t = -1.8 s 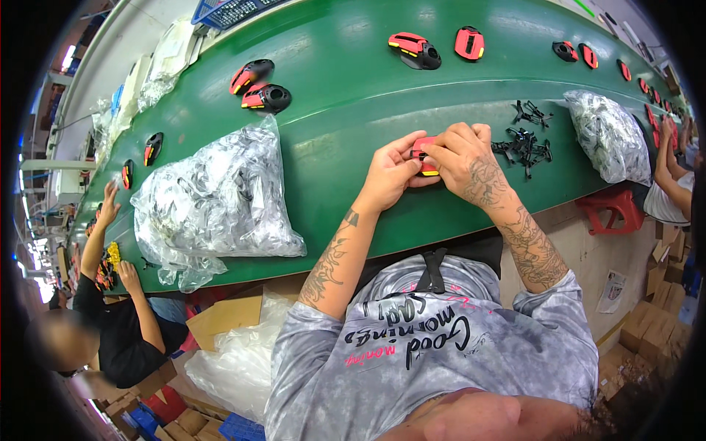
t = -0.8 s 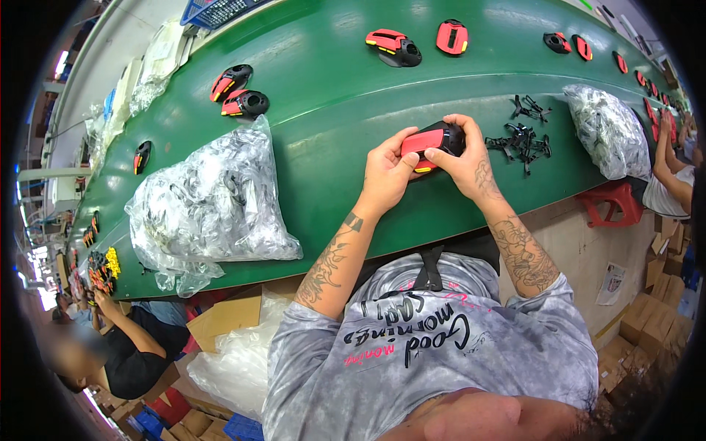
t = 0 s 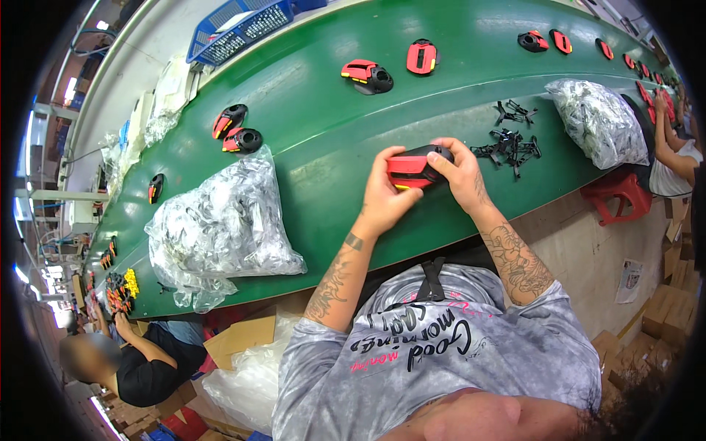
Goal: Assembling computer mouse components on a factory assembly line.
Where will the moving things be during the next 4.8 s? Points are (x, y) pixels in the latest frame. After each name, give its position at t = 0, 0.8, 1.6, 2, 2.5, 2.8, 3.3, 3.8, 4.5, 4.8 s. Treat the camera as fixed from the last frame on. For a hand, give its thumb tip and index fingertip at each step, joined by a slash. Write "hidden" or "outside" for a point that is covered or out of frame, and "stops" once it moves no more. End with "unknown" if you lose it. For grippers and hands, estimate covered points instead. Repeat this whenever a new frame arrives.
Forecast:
red and black mouse shell: (418, 166) (260, 109) stops
red and black mouse shell: (366, 75) (355, 82) (416, 151) (414, 150) (414, 160) (412, 153) (418, 156) (416, 155) (415, 169) (420, 160)
black Y-shaped plastic clip: hidden hidden hidden (495, 120) (425, 159) (414, 157) (425, 155) (422, 150) (418, 164) (422, 162)
left hand: (416, 188)/(400, 148) (342, 87)/(329, 60) (405, 171)/(393, 139) (405, 166)/(398, 136) (410, 168)/(410, 139) (402, 159)/(402, 139) (404, 161)/(402, 145) (400, 156)/(405, 142) (409, 162)/(417, 149) (407, 163)/(409, 144)
right hand: (424, 162)/(430, 143) (441, 180)/(444, 176) (490, 158)/(492, 147) (486, 132)/(485, 119) (427, 154)/(433, 153) (418, 150)/(433, 115) (417, 163)/(429, 129) (414, 158)/(425, 137) (419, 176)/(421, 157) (417, 169)/(420, 142)

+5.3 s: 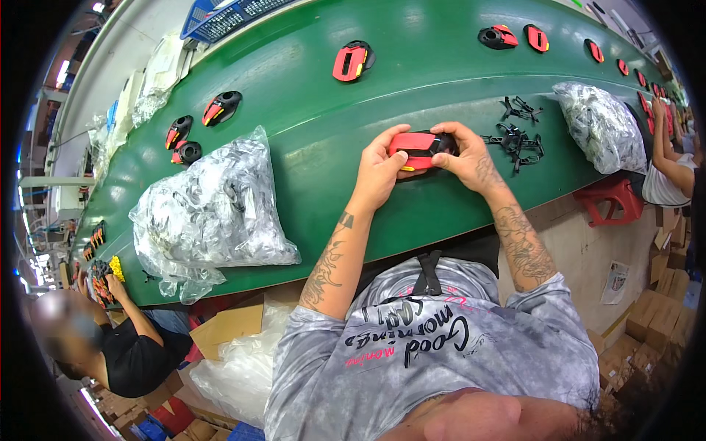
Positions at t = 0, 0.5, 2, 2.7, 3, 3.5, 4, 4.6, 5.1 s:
red and black mouse shell: (422, 151) (421, 160) (260, 102) stops
red and black mouse shell: (352, 62) (352, 62) (406, 129) (420, 134) (415, 131) (423, 130) (424, 131) (424, 131) (427, 138)
black Y-shaped plastic clip: hidden hidden hidden (530, 111) (521, 108) (544, 78) (422, 132) (427, 133) (429, 136)
black Y-shaped plastic clip: hidden hidden hidden (516, 108) (506, 106) (507, 67) (489, 65) stops
left hand: (408, 155)/(406, 129) (424, 179)/(410, 140) (401, 138)/(377, 103) (425, 155)/(412, 115) (413, 141)/(405, 111) (413, 140)/(410, 110) (407, 149)/(408, 116) (408, 139)/(404, 119) (405, 142)/(408, 122)
right hand: (430, 157)/(430, 132) (446, 130)/(442, 126) (448, 157)/(451, 158) (543, 119)/(530, 100) (531, 121)/(521, 98) (553, 86)/(550, 74) (439, 125)/(438, 116) (426, 133)/(445, 103) (431, 140)/(437, 111)

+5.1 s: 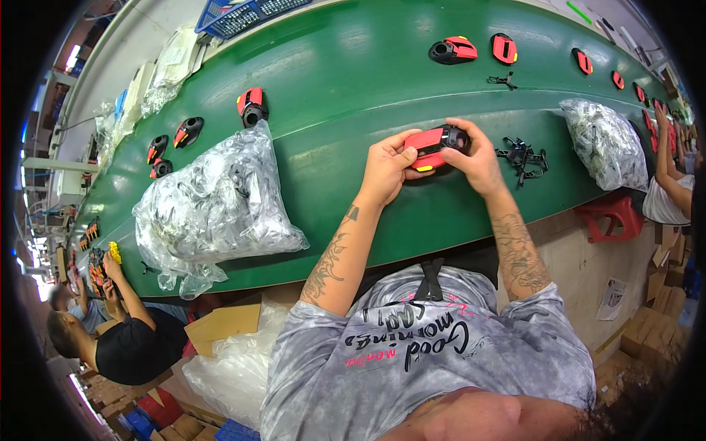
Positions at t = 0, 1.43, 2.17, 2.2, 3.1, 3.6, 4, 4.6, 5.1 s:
red and black mouse shell: (436, 148) (289, 88) stops
red and black mouse shell: (452, 51) (444, 52) (396, 129) (404, 132) (421, 140) (422, 137) (415, 136) (427, 132) (421, 124)
black Y-shaped plastic clip: (503, 80) (503, 80) (474, 81) (479, 82) (419, 140) (417, 139) (412, 141) hidden hidden
left hand: (416, 150)/(420, 131) (446, 66)/(428, 32) (389, 120)/(386, 111) (391, 119)/(388, 115) (411, 147)/(415, 116) (414, 144)/(417, 114) (416, 137)/(418, 116) (414, 132)/(415, 114) (414, 131)/(411, 108)
right hand: (442, 150)/(449, 121) (464, 168)/(467, 168) (487, 89)/(481, 75) (485, 89)/(480, 76) (438, 128)/(441, 132) (441, 126)/(440, 126) (434, 126)/(430, 114) (427, 126)/(433, 107) (431, 119)/(445, 108)

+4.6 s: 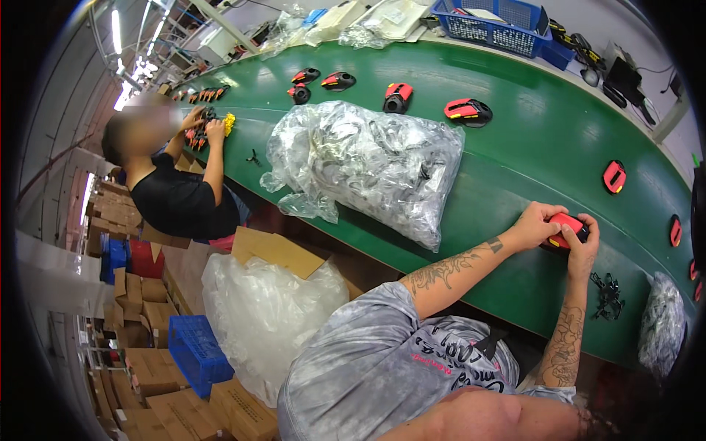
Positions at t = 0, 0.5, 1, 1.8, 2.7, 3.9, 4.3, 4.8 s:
red and black mouse shell: (567, 232) (569, 222) (566, 220) (563, 230) (571, 212) (583, 221) (588, 225) (594, 251)
left hand: (557, 224)/(565, 211) (557, 223)/(565, 205) (559, 222)/(566, 206) (559, 223)/(567, 212) (555, 220)/(563, 200) (554, 215)/(559, 201) (554, 222)/(561, 203) (548, 235)/(553, 206)

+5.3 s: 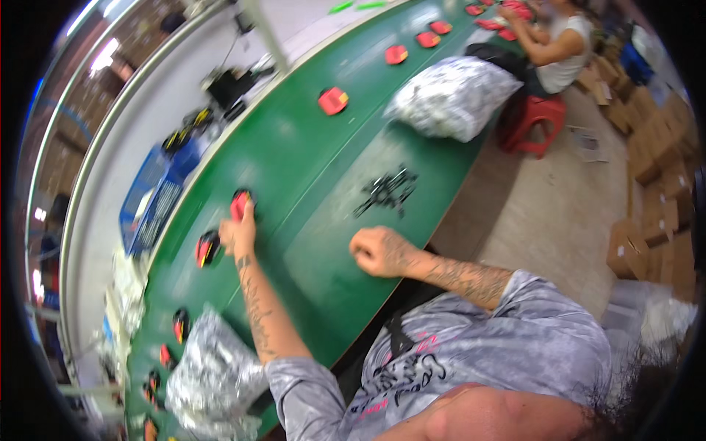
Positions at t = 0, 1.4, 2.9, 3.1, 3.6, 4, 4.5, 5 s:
red and black mouse shell: (242, 206) (312, 234) (309, 229) (310, 230) (310, 229) (305, 229) (311, 231) (317, 227)
black Y-shaped plastic clip: hidden (376, 160) (312, 225) (314, 224) (312, 223) (305, 222) (314, 218) (321, 232)
left hand: (249, 204)/(228, 220) (306, 243)/(300, 225) (307, 243)/(298, 223) (303, 242)/(297, 222) (299, 239)/(294, 221) (296, 239)/(292, 221) (304, 234)/(297, 218) (316, 247)/(305, 230)
right hand: (364, 250)/(361, 246) (380, 161)/(382, 157) (316, 230)/(323, 223) (316, 227)/(324, 220) (315, 227)/(316, 221) (302, 236)/(315, 225) (312, 228)/(326, 211) (326, 242)/(343, 232)

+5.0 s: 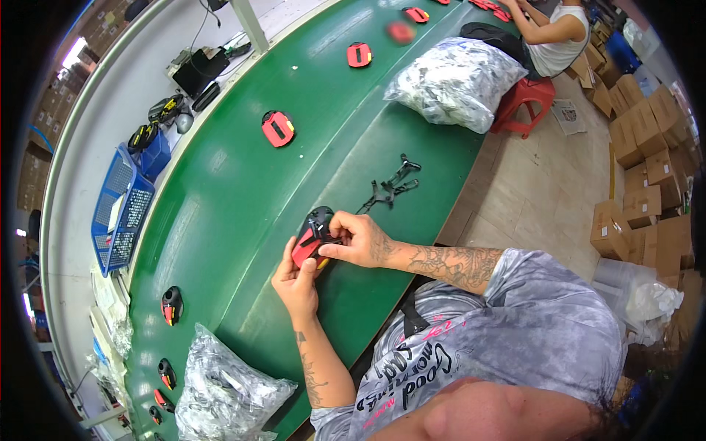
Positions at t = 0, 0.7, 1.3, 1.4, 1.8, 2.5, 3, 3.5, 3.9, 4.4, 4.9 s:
red and black mouse shell: (313, 239) (318, 232) (298, 240) (306, 235) (299, 236) (293, 241) (308, 235) (300, 237) (305, 233) (300, 240) (308, 244)
black Y-shaped plastic clip: (314, 238) (319, 227) (317, 235) (317, 236) (313, 223) (311, 229) (309, 233) (304, 238) (310, 231) (301, 236) (309, 246)
black Y-shaped plastic clip: hidden hidden hidden hidden (306, 198) (296, 223) (350, 152) (364, 159) stops
left hand: (310, 255)/(294, 235) (309, 246)/(300, 228) (303, 252)/(281, 233) (306, 250)/(284, 230) (316, 247)/(287, 238) (303, 249)/(277, 240) (301, 246)/(285, 228) (298, 248)/(282, 230) (292, 246)/(283, 229) (283, 252)/(278, 235) (317, 258)/(285, 240)
right hand: (322, 251)/(339, 235) (318, 247)/(321, 198) (300, 238)/(307, 224) (297, 218)/(305, 217) (304, 201)/(313, 206) (297, 227)/(300, 224) (346, 152)/(350, 140) (310, 236)/(321, 221) (301, 240)/(310, 202) (304, 241)/(298, 207) (307, 232)/(304, 213)

